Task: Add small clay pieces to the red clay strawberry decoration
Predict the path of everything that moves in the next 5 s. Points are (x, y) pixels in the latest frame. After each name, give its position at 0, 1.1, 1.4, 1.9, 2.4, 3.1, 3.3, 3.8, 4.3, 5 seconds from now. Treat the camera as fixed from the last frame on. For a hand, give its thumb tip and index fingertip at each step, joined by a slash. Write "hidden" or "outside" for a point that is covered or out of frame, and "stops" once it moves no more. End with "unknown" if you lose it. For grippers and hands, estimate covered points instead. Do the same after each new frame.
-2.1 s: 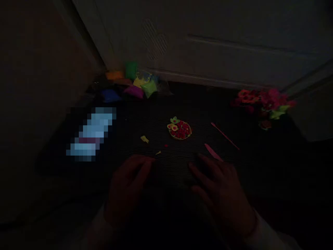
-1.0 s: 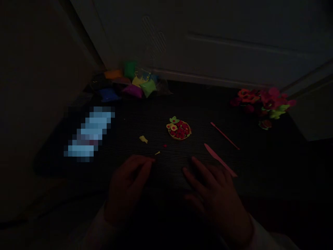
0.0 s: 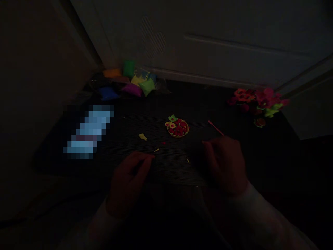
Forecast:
red clay strawberry decoration: (178, 128) (178, 128) (178, 128) (178, 128) (178, 128) (178, 128) (178, 127) (178, 119) stops
right hand: (204, 144)/(204, 147) (175, 147)/(177, 152) (175, 147)/(177, 152) (187, 136)/(192, 136) (172, 145)/(176, 140) (180, 144)/(184, 111) (177, 140)/(178, 109) (177, 130)/(177, 104) (194, 146)/(195, 147) (192, 161)/(190, 163)

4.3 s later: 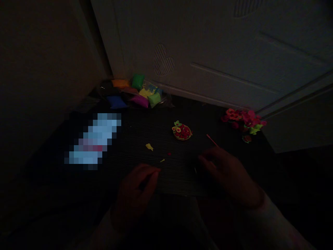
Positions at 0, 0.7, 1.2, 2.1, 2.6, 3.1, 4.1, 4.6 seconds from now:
right hand: (199, 158)/(199, 159) (195, 172)/(193, 174) (195, 171)/(192, 172) (177, 152)/(181, 157) (176, 153)/(179, 158) (176, 152)/(179, 158) (174, 153)/(178, 158) (190, 141)/(195, 150)

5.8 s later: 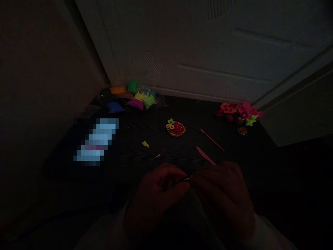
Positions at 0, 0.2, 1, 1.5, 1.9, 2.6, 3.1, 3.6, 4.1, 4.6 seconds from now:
thin yellow clay strip: (187, 179) (191, 183) (197, 196) (195, 195) (189, 205) (189, 214) (188, 217) (188, 223) (189, 227) (188, 220)
left hand: (187, 183)/(187, 177) (187, 185)/(191, 186) (187, 197)/(196, 198) (187, 195)/(196, 197) (186, 208)/(190, 206) (188, 225)/(199, 207) (188, 226)/(197, 208) (189, 234)/(193, 220) (191, 240)/(193, 227) (190, 233)/(188, 226)
right hand: (199, 187)/(192, 181) (203, 192)/(199, 187) (194, 200)/(194, 200) (194, 194)/(193, 194) (191, 204)/(188, 207) (192, 210)/(186, 210) (192, 214)/(184, 212) (193, 223)/(188, 226) (194, 227)/(189, 230) (195, 215)/(188, 216)

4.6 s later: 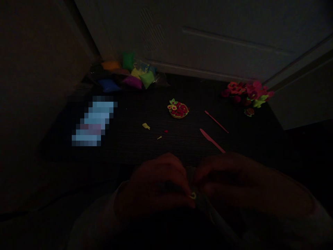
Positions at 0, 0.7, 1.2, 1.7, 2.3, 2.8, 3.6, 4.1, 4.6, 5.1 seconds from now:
red clay strawberry decoration: (178, 110) (178, 110) (178, 110) (185, 110) (182, 117) (181, 121) (182, 121) (179, 119) (180, 116) (180, 116)
thin yellow clay strip: (193, 196) (196, 182) (211, 146) (214, 115) (211, 116) (189, 125) (188, 125) (189, 125) (196, 127) (192, 124)
left hand: (195, 207)/(193, 201) (197, 194)/(196, 187) (185, 137)/(177, 105) (185, 119)/(199, 90) (179, 120)/(198, 106) (180, 126)/(191, 116) (185, 127)/(185, 123) (180, 129)/(180, 125) (194, 125)/(194, 133) (183, 126)/(184, 124)
right hand: (201, 191)/(192, 192) (196, 184)/(191, 185) (210, 147)/(206, 150) (217, 114)/(212, 118) (212, 117)/(209, 120) (193, 125)/(188, 126) (190, 125)/(189, 126) (192, 126)/(188, 127) (198, 128)/(194, 128) (194, 126)/(192, 127)

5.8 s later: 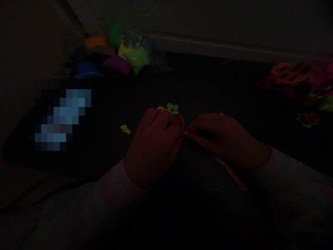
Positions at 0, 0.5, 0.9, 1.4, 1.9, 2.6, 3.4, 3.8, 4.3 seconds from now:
left hand: (181, 137)/(180, 132) (182, 136)/(181, 131) (181, 135)/(180, 132) (181, 134)/(179, 133) (180, 134)/(179, 133) (181, 135)/(179, 131) (174, 139)/(177, 131) (179, 136)/(179, 133) (181, 134)/(179, 132)
right hand: (189, 136)/(185, 137) (187, 135)/(183, 136) (186, 136)/(183, 136) (187, 135)/(184, 135) (186, 135)/(185, 135) (188, 134)/(186, 135) (188, 135)/(182, 130) (186, 134)/(183, 135) (186, 134)/(183, 135)

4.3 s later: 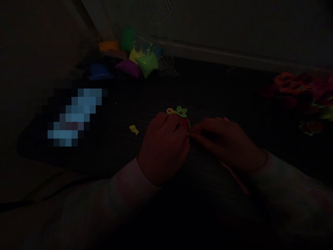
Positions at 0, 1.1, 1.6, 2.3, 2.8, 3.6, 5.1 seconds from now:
red clay strawberry decoration: (183, 122) (176, 126) (178, 121) stops
left hand: (188, 136)/(186, 134) (152, 135)/(157, 114) (156, 128)/(162, 111) (190, 181)/(197, 194) (189, 235)/(190, 222) (163, 207)/(163, 209) (153, 143)/(155, 140)
right hand: (193, 136)/(189, 137) (200, 129)/(191, 118) (199, 127)/(192, 118) (218, 217)/(196, 191) (190, 248)/(169, 228) (201, 234)/outside (187, 175)/(191, 173)

